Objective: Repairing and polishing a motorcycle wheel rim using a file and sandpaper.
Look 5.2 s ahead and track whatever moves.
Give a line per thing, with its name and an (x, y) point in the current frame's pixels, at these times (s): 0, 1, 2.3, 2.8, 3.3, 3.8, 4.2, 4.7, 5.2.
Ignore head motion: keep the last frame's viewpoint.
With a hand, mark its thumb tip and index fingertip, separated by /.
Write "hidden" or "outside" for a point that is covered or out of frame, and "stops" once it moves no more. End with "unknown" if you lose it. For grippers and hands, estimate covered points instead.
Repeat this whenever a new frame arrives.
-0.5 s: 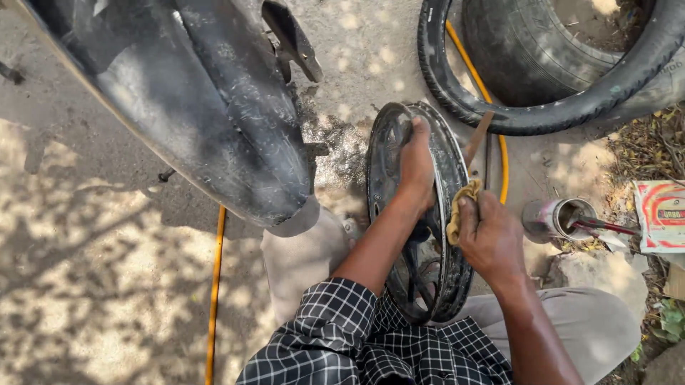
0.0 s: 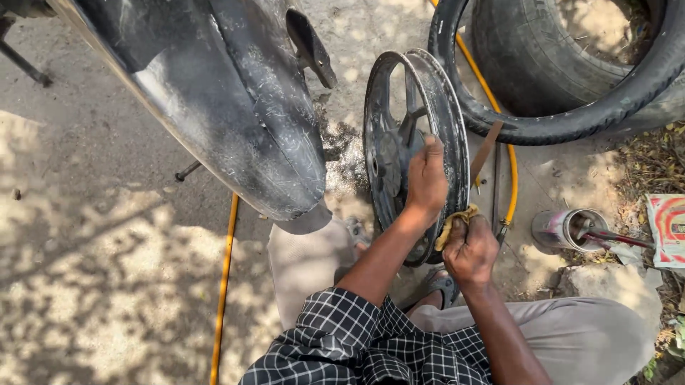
black motorcycle wheel rim: (415, 156) (412, 150) (426, 162) (421, 212) (418, 169) (422, 176) (429, 175) (423, 179) (419, 183)
yellow-brown rag: (454, 224) (452, 208) (464, 111) (464, 221) (469, 186) (462, 240) (483, 148) (452, 255) (462, 128)
left hand: (431, 136)/(437, 166) (433, 132)/(444, 163) (441, 157)/(452, 176) (418, 129)/(431, 156) (447, 149)/(451, 180) (462, 159)/(465, 183) (463, 165)/(473, 184) (461, 168)/(471, 162) (451, 175)/(456, 170)
right hand: (456, 218)/(461, 226) (457, 195)/(461, 205) (465, 96)/(477, 103) (469, 213)/(478, 221) (473, 175)/(478, 185) (463, 236)/(470, 238) (485, 139)/(491, 152) (455, 246)/(464, 246) (461, 112)/(469, 123)

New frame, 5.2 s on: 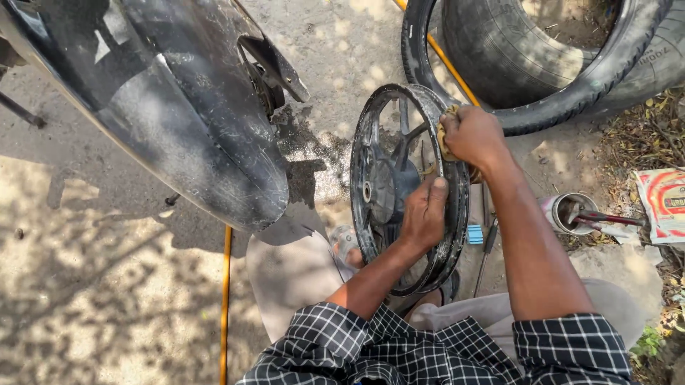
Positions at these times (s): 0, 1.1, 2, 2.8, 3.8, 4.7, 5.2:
black motorcycle wheel rim: (410, 189) (409, 165) (409, 167) (411, 170) (392, 158) (400, 161) (392, 156)
yellow-brown rag: (447, 132) (448, 232) (460, 201) (449, 226) (495, 204) stops
left hand: (437, 178)/(445, 173) (430, 144)/(441, 155) (437, 156)/(441, 169) (438, 162)/(444, 158) (377, 119)/(395, 125) (385, 110)/(398, 114) (358, 105)/(375, 112)
right hand: (443, 118)/(453, 126) (448, 227)/(457, 233) (459, 191)/(463, 195) (444, 222)/(452, 217) (511, 211)/(509, 204) (567, 236)/(487, 215) (476, 196)/(437, 183)

